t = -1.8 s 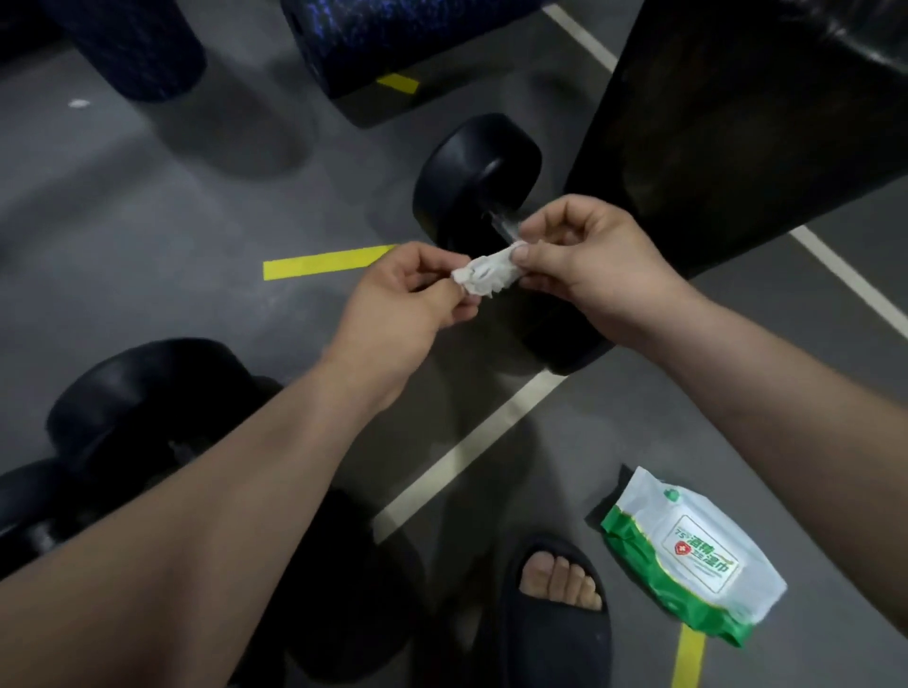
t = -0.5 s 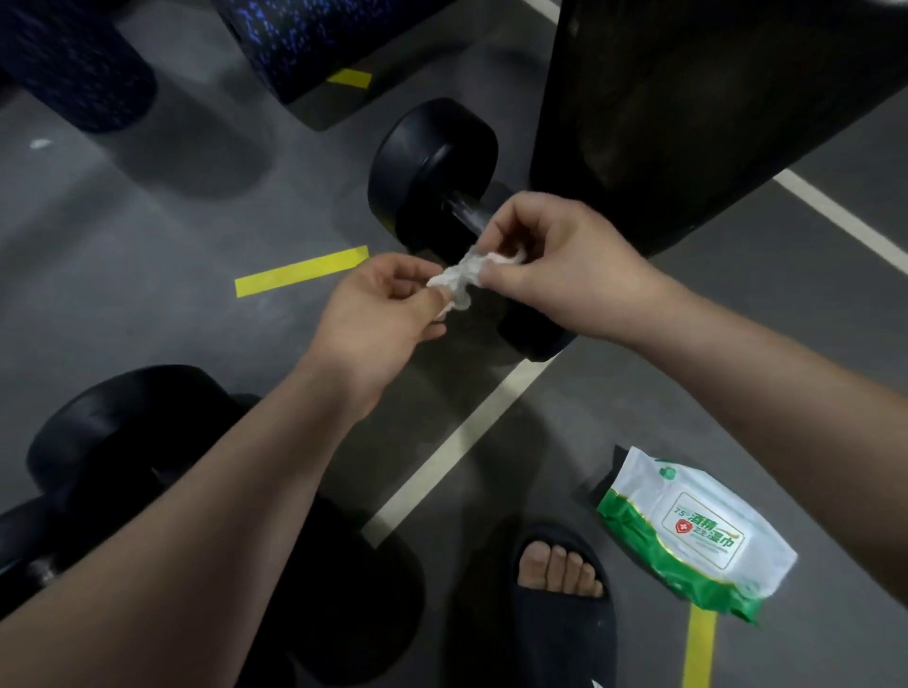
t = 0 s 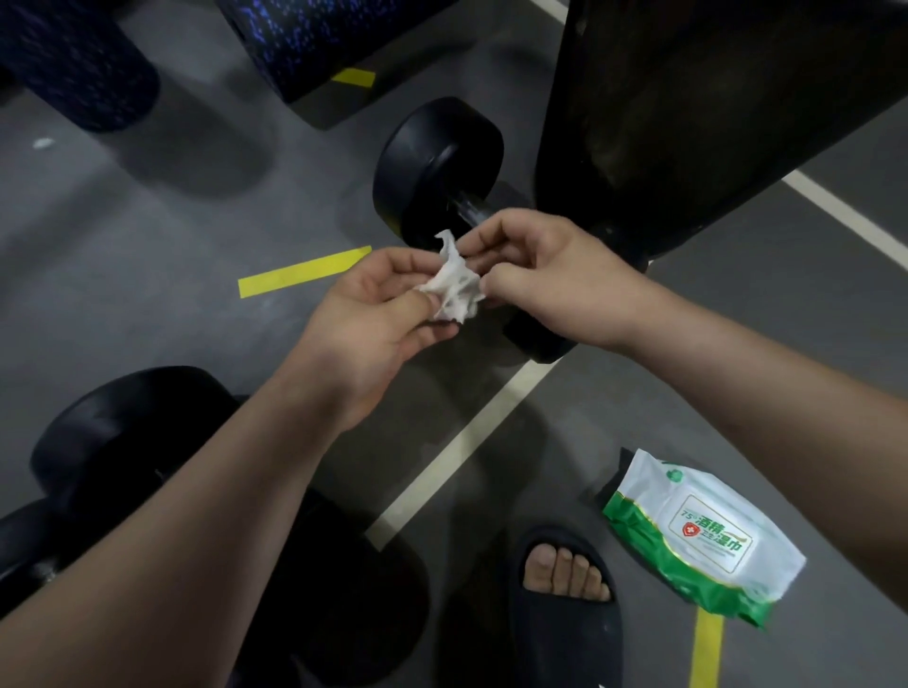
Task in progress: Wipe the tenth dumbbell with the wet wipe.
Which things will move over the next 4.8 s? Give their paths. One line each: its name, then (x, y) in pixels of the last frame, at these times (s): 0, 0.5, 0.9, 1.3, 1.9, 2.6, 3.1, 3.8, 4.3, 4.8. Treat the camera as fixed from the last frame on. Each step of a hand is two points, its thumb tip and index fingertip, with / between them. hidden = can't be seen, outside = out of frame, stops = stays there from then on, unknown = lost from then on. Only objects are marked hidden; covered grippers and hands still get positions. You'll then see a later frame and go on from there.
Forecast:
crumpled white wet wipe: (454, 285) (462, 291) (463, 260) (470, 266) (454, 267) (511, 226) (537, 247) (511, 236) (494, 228) (468, 218)
left hand: (436, 298)/(441, 270) (453, 292)/(459, 277) (445, 262)/(448, 258) (454, 272)/(451, 258) (452, 261)/(447, 260) (506, 220)/(503, 222) (527, 261)/(516, 270) (457, 231)/(462, 214) (473, 249)/(483, 232) (466, 214)/(469, 212)
right hand: (483, 283)/(459, 258) (472, 267)/(484, 271) (487, 269)/(481, 264) (494, 257)/(504, 256) (562, 230)/(534, 225) (562, 245)/(590, 212) stops

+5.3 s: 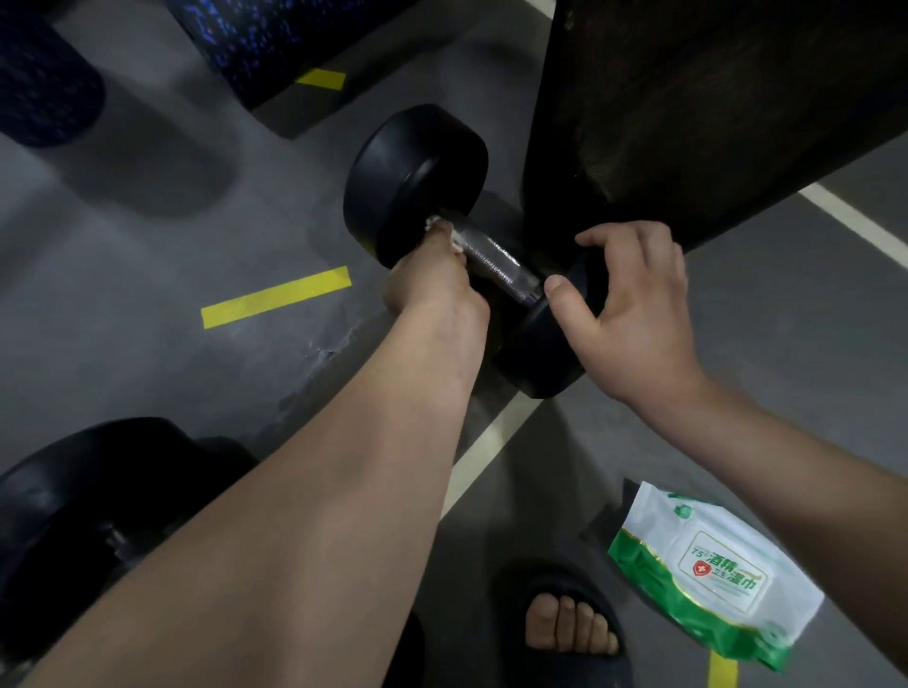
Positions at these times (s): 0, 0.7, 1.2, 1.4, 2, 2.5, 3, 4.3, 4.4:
crumpled white wet wipe: (448, 234) (428, 251) (425, 265) (481, 300) (508, 306) (490, 307) (427, 277) (432, 302) (474, 339)
black dumbbell with chrome handle: (487, 254) (469, 271) (451, 286) (454, 284) (458, 282) (446, 291) (432, 307) (423, 322) (421, 322)
left hand: (450, 220)/(453, 239) (426, 237)/(427, 245) (423, 285)/(430, 271) (470, 316)/(481, 303) (475, 325)/(486, 335) (484, 322)/(488, 321) (406, 298)/(422, 277) (408, 324)/(428, 309) (447, 354)/(464, 344)
right hand: (558, 279)/(584, 240) (507, 359)/(547, 286) (506, 394)/(555, 274) (514, 386)/(557, 272) (532, 372)/(554, 264) (513, 397)/(539, 279) (530, 347)/(526, 292) (518, 388)/(524, 309) (527, 372)/(535, 304)

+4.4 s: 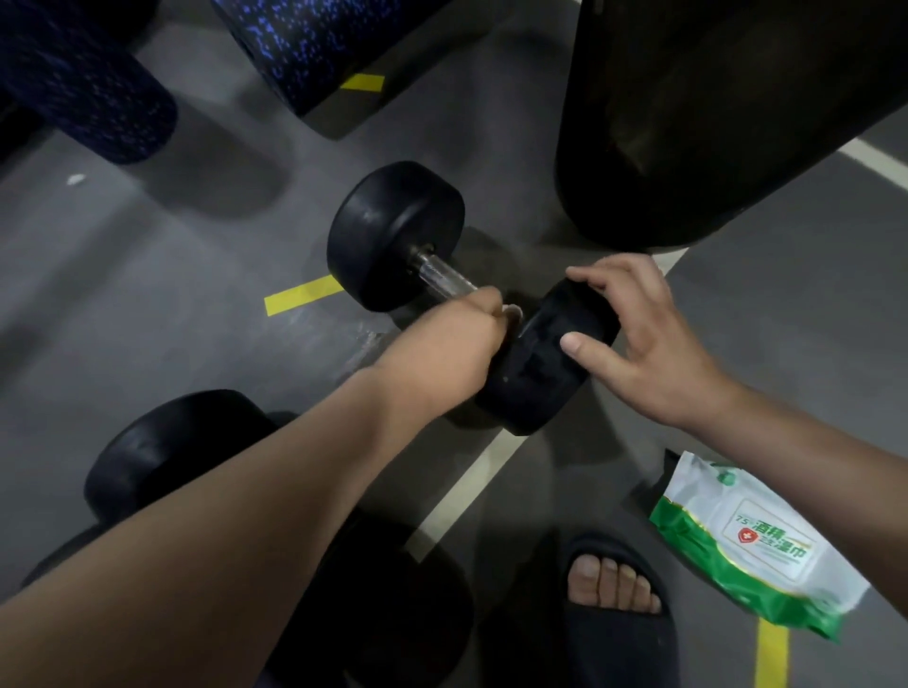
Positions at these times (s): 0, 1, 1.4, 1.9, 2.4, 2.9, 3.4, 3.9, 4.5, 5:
crumpled white wet wipe: (512, 312) (499, 334) (472, 319) (496, 334) (470, 328) (397, 302) (431, 355) (450, 379) (373, 335) hidden
black dumbbell with chrome handle: (464, 294) (449, 308) (442, 315) (441, 319) (436, 327) (414, 351) (403, 365) (400, 368) (392, 382) (376, 398)
left hand: (487, 326)/(503, 317) (471, 351)/(477, 362) (467, 344)/(476, 341) (466, 357)/(476, 343) (436, 361)/(448, 325) (382, 355)/(389, 303) (411, 386)/(426, 356) (414, 411)/(447, 381) (355, 394)/(362, 328) (369, 436)/(397, 380)
right hand: (564, 336)/(570, 274) (534, 375)/(548, 301) (524, 386)/(543, 308) (518, 393)/(537, 311) (529, 342)/(528, 305) (484, 410)/(495, 344) (491, 423)/(493, 350) (514, 385)/(507, 350) (492, 416)/(495, 363) (479, 462)/(469, 390)

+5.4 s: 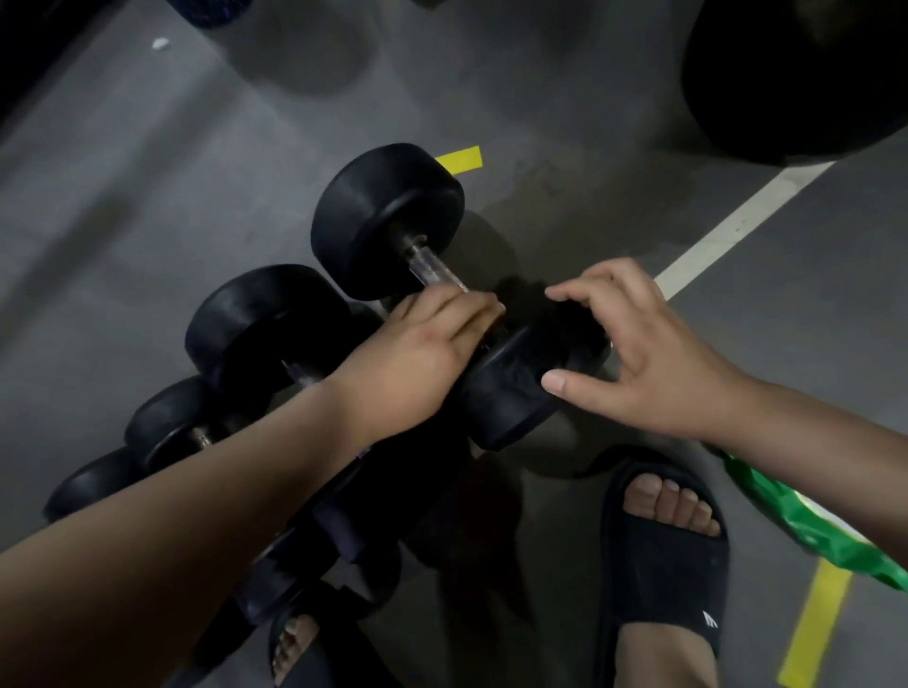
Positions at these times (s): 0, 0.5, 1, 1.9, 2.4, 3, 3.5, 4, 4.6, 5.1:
crumpled white wet wipe: hidden hidden hidden hidden hidden hidden (518, 265) (509, 230) (497, 213) (490, 206)
black dumbbell with chrome handle: (454, 294) (448, 300) (445, 301) (444, 301) (441, 301) (467, 284) (491, 254) (502, 244) (504, 240) (509, 238)
left hand: (450, 348)/(485, 304) (417, 311)/(438, 255) (453, 344)/(494, 323) (454, 335)/(488, 328) (453, 355)/(485, 316) (422, 285)/(444, 215) (468, 309)/(501, 248) (465, 297)/(494, 222) (471, 253)/(477, 199) (458, 235)/(464, 204)
right hand: (551, 378)/(549, 293) (536, 389)/(538, 303) (536, 389)/(541, 303) (535, 390)/(540, 302) (539, 389)/(541, 303) (584, 333)/(573, 277) (587, 288)/(586, 244) (628, 248)/(607, 226) (595, 276)/(590, 224) (597, 274)/(589, 229)

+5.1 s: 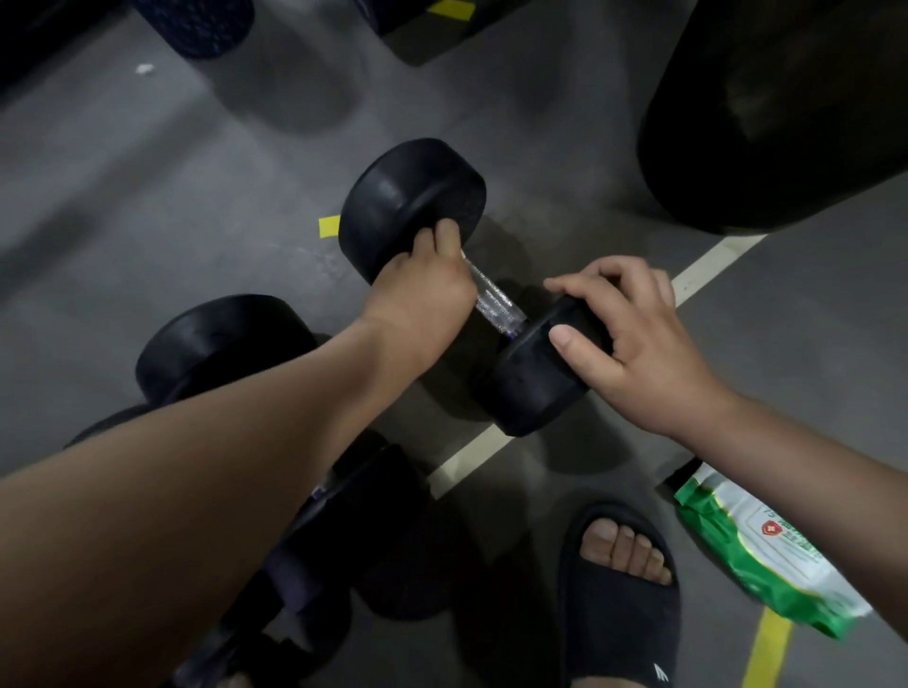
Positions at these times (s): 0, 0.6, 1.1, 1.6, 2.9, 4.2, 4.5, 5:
crumpled white wet wipe: (461, 253) (452, 244) (462, 245) (487, 218) (498, 248) (486, 241) (471, 223) (472, 220)
black dumbbell with chrome handle: (477, 285) (480, 283) (495, 267) (512, 254) (500, 261) (506, 254) (508, 253) (514, 253)
left hand: (429, 278)/(436, 249) (446, 242)/(449, 253) (458, 239)/(467, 253) (475, 231)/(486, 221) (488, 284)/(508, 241) (487, 251)/(487, 244) (480, 222)/(480, 215) (475, 210)/(475, 225)
right hand: (557, 325)/(552, 282) (562, 322)/(556, 284) (618, 278)/(587, 260) (649, 259)/(620, 242) (576, 288)/(576, 274) (606, 258)/(591, 265) stops

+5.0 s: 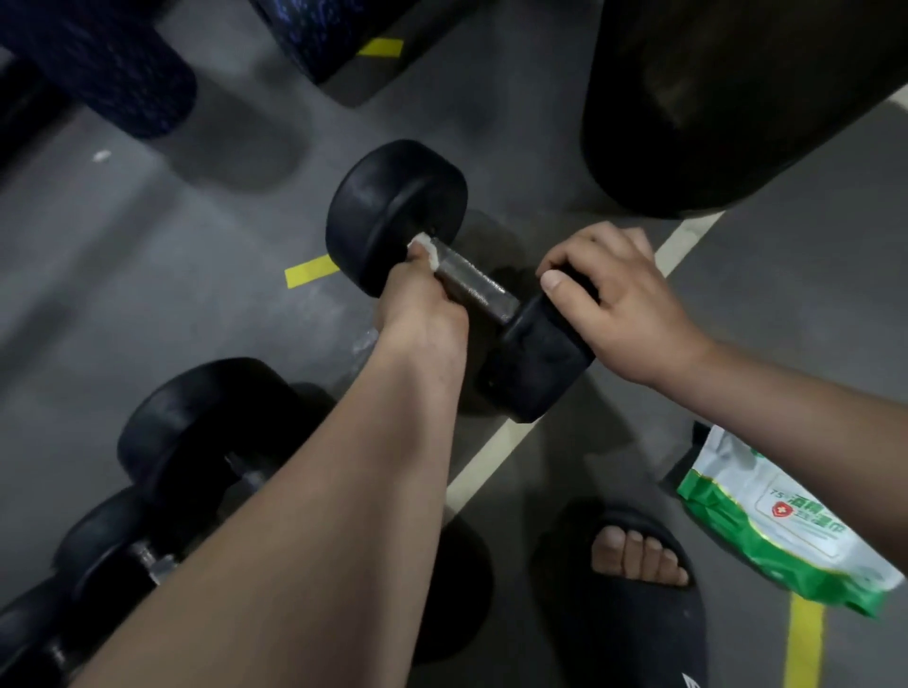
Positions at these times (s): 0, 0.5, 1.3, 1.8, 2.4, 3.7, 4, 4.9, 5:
crumpled white wet wipe: (424, 250) (428, 259) (483, 309) (467, 282) (408, 289) (349, 318) (366, 318) (374, 343) (400, 376)
black dumbbell with chrome handle: (464, 278) (471, 277) (465, 276) (459, 285) (419, 336) (380, 371) stops
left hand: (424, 240)/(428, 254) (431, 252)/(436, 270) (492, 313)/(494, 312) (460, 292)/(455, 276) (387, 331)/(393, 276) (257, 274)/(263, 292) (256, 273)/(259, 294) (253, 274)/(255, 300) (251, 274)/(254, 301)
right hand: (549, 273)/(542, 276) (550, 274)/(543, 275) (552, 271)/(543, 273) (533, 299)/(529, 287) (512, 344)/(497, 332) (348, 315)/(375, 330) (361, 324)/(363, 327) (355, 338)/(396, 338) (379, 385)/(415, 368)

